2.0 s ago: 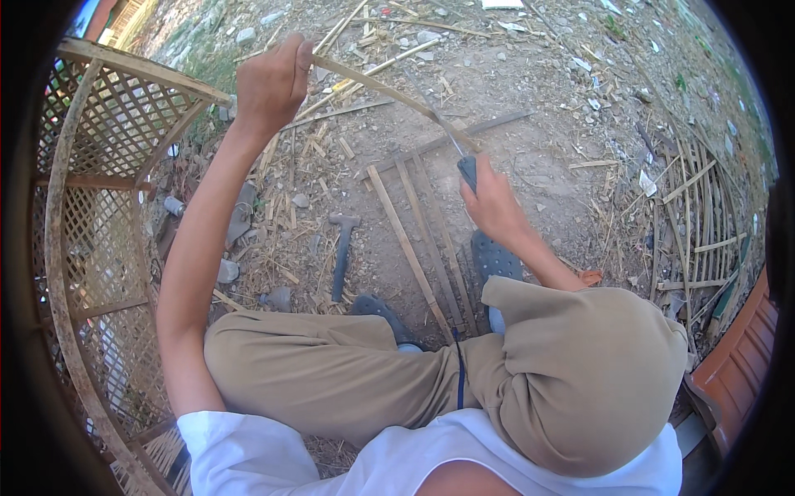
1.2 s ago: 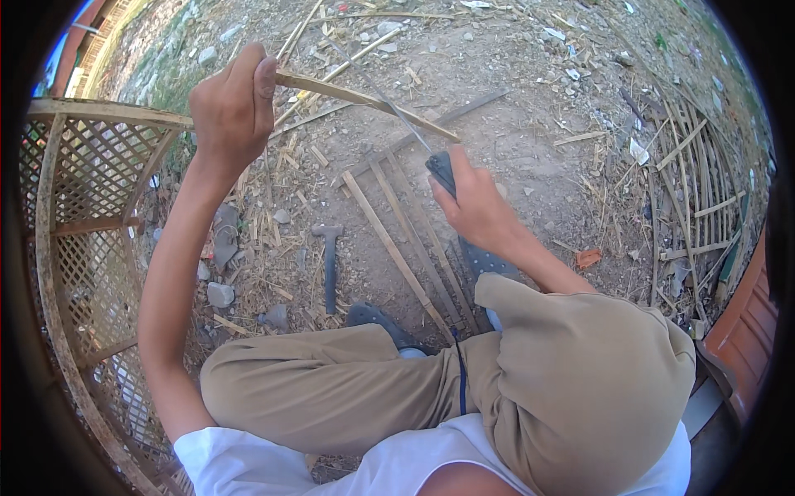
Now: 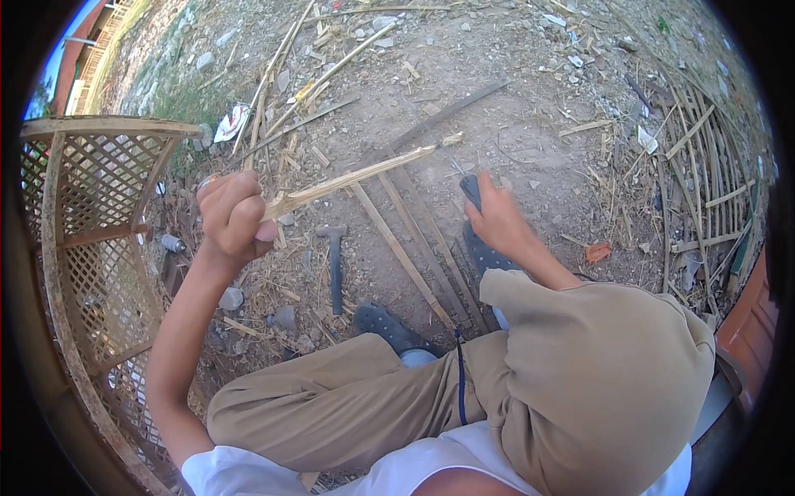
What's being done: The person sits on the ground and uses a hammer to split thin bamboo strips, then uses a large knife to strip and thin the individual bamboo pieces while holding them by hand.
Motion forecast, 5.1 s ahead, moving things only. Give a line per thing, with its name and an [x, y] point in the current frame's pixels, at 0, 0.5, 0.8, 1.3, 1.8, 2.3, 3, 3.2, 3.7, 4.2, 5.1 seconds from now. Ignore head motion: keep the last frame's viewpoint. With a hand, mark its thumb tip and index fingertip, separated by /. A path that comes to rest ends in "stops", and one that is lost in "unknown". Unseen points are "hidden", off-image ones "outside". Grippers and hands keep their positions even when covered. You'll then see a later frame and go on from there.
thin pale bamboo strip: [360, 175] [355, 170] [350, 160] [357, 140] [386, 136] [414, 79] [428, 84] [450, 85] [437, 80] [427, 85] [411, 103]
large knife with dark handle: [457, 165] [444, 156] [450, 160] [455, 153] [494, 129] [490, 124] [500, 154] [510, 153] [510, 124] [494, 144] [484, 150]
left hand: [283, 216]/[253, 201] [255, 204]/[243, 206] [239, 191]/[231, 190] [243, 149]/[233, 153] [300, 152]/[277, 158] [316, 34]/[301, 11] [343, 36]/[329, 13] [389, 37]/[371, 9] [360, 22]/[334, 16] [360, 30]/[332, 26] [324, 56]/[309, 43]
right hand: [467, 200]/[479, 183] [466, 207]/[478, 190] [471, 211]/[482, 195] [473, 195]/[484, 179] [505, 180]/[508, 181] [495, 173]/[508, 165] [507, 189]/[519, 175] [518, 184]/[526, 166] [515, 183]/[526, 169] [512, 193]/[520, 174] [506, 198]/[513, 183]

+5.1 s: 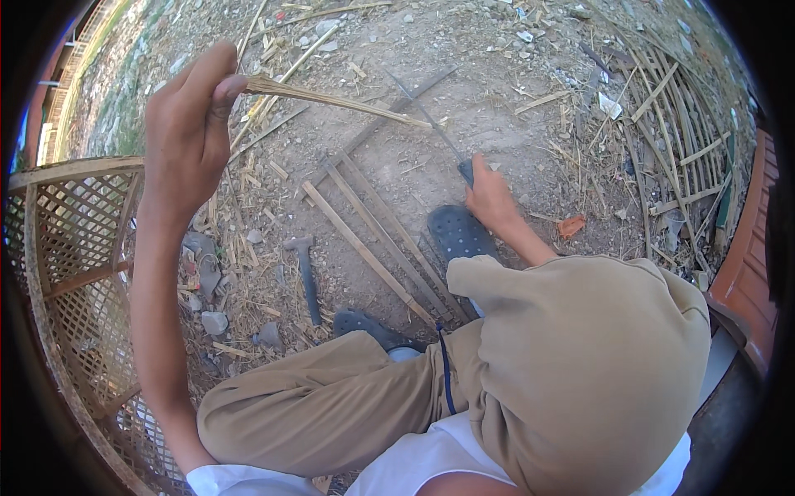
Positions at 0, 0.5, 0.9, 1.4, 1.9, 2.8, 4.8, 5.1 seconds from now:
thin pale bamboo strip: [342, 102] [342, 91] [329, 106] [351, 101] [333, 110] [332, 111] [209, 149] [207, 162]
large knife with dark handle: [445, 136] [481, 109] [454, 146] [474, 134] [467, 157] [474, 157] [487, 158] [487, 158]
frame of bamboo slats with crosspiece: [374, 223] [374, 223] [374, 223] [374, 223] [374, 223] [374, 223] [369, 209] [340, 150]
left hand: [244, 72]/[234, 60] [242, 65]/[225, 71] [225, 79]/[211, 84] [251, 70]/[232, 74] [223, 90]/[209, 93] [217, 98]/[205, 112] [169, 213]/[175, 227] [175, 214]/[181, 228]
right hand: [473, 183]/[479, 166] [489, 163]/[496, 150] [483, 192]/[487, 176] [501, 180]/[504, 162] [499, 210]/[503, 192] [516, 216]/[517, 193] [399, 210]/[404, 199] [364, 134]/[372, 125]

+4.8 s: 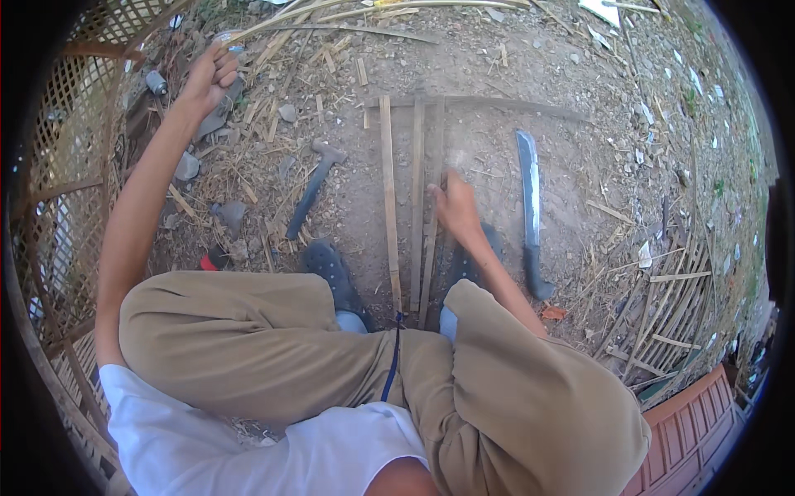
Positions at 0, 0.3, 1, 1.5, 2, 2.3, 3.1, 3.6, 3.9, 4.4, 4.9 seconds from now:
thin pale bamboo strip: [311, 7] [297, 17] [419, 5] [534, 4] [534, 16] [521, 9] [480, 1] [465, 21] [470, 27] [461, 29] [446, 18]
large knife with dark handle: [532, 213] [532, 213] [526, 209] [524, 193] [545, 215] [608, 89] [488, 58] [451, 68] [489, 81] [488, 88] [503, 112]
frame of bamboo slats with crosspiece: [417, 180] [437, 111] [440, 104] stops
left hand: [220, 38]/[215, 56] [224, 43]/[220, 60] outside outside outside outside outside outside outside outside outside
right hand: [428, 193]/[440, 188] [454, 110]/[466, 109] [521, 255]/[539, 245] [507, 250]/[522, 249] [542, 259]/[554, 262] [594, 149]/[589, 164] [481, 119]/[497, 131] [448, 128]/[472, 135] [471, 132]/[492, 138] [470, 130]/[488, 133] [481, 136]/[493, 140]

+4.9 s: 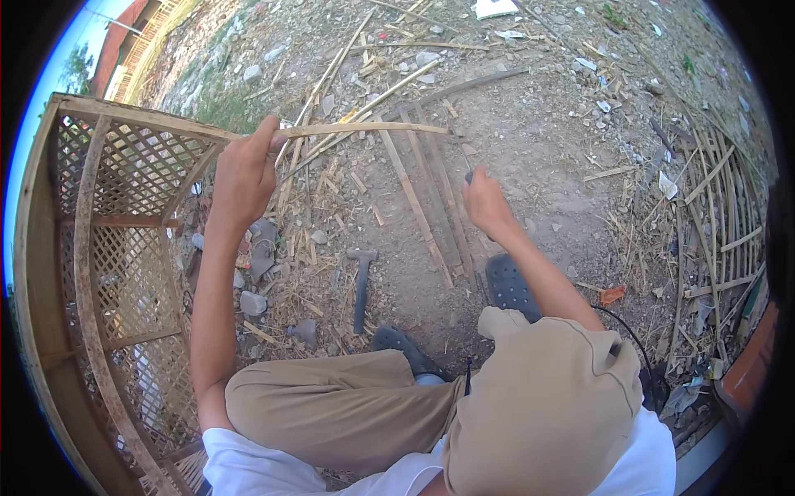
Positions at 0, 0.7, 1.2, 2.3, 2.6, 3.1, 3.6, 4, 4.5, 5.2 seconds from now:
thin pale bamboo strip: [363, 126] [365, 133] [371, 138] [382, 137] [380, 139] [364, 127] [353, 118] [348, 101] [376, 102] [380, 106]
large knife with dark handle: [465, 155] [420, 147] [462, 163] [434, 145] [433, 158] [437, 154] [475, 159] [446, 148] [388, 119] [364, 131]
left hand: [277, 137]/[273, 124] [272, 143]/[266, 138] [285, 157]/[279, 149] [300, 156]/[291, 152] [294, 159]/[282, 157] [268, 135]/[264, 133] [254, 117]/[255, 134] [269, 78]/[255, 116] [310, 62]/[270, 116] [308, 64]/[286, 115]
right hand: [459, 185]/[471, 182] [428, 174]/[442, 166] [462, 184]/[474, 176] [454, 181]/[467, 173] [446, 184]/[459, 173] [463, 196]/[474, 185] [488, 206]/[498, 196] [462, 194]/[477, 190] [409, 170]/[429, 167] [384, 188]/[404, 175]

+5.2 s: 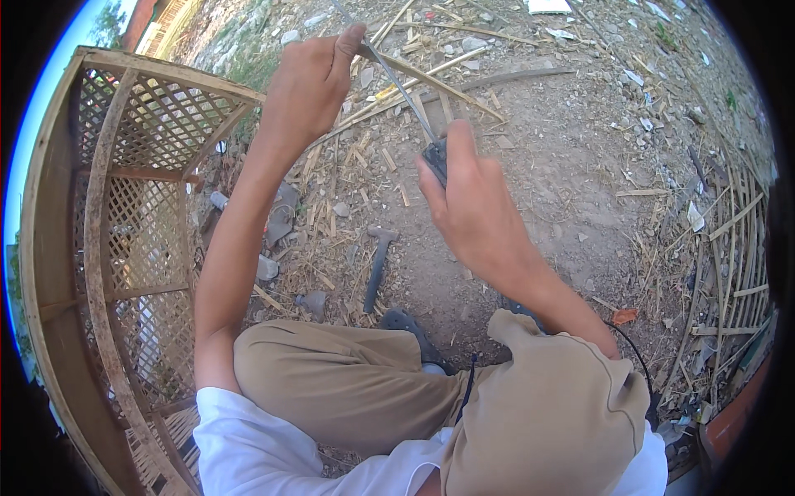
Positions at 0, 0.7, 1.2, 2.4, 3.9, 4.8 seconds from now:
thin pale bamboo strip: [432, 82] [414, 90] [429, 92] [421, 93] [411, 89] [407, 96]
large knife with dark handle: [412, 105] [427, 112] [404, 110] [438, 116] [455, 116] [460, 124]
left hand: [362, 26]/[329, 77] [322, 39]/[303, 95] [350, 47]/[325, 93] [338, 49]/[307, 98] [317, 40]/[297, 91] [326, 39]/[309, 64]
right hand: [425, 168]/[448, 158] [448, 171]/[464, 160] [424, 173]/[447, 164] [459, 173]/[476, 163] [466, 165]/[480, 153] [472, 169]/[487, 157]

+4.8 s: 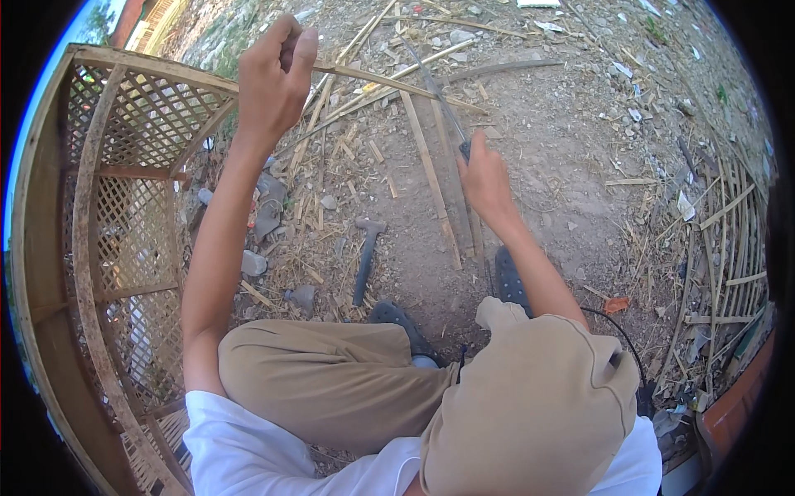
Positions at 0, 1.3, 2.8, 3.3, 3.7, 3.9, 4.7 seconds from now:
thin pale bamboo strip: [397, 84] [408, 98] [414, 87] [397, 84] [393, 91] [393, 89] [417, 85]
large knife with dark handle: [450, 115] [446, 114] [471, 122] [464, 112] [475, 118] [475, 116] [489, 92]
left hand: [317, 27]/[299, 53] [381, 65]/[365, 66] [383, 30]/[358, 44] [377, 28]/[354, 41] [359, 38]/[337, 55] [355, 37]/[333, 58] [369, 19]/[341, 37]
right hand: [462, 160]/[477, 147] [468, 157]/[479, 149] [479, 159]/[488, 149] [485, 163]/[496, 147] [479, 154]/[486, 155] [483, 151]/[489, 153] [494, 144]/[508, 131]

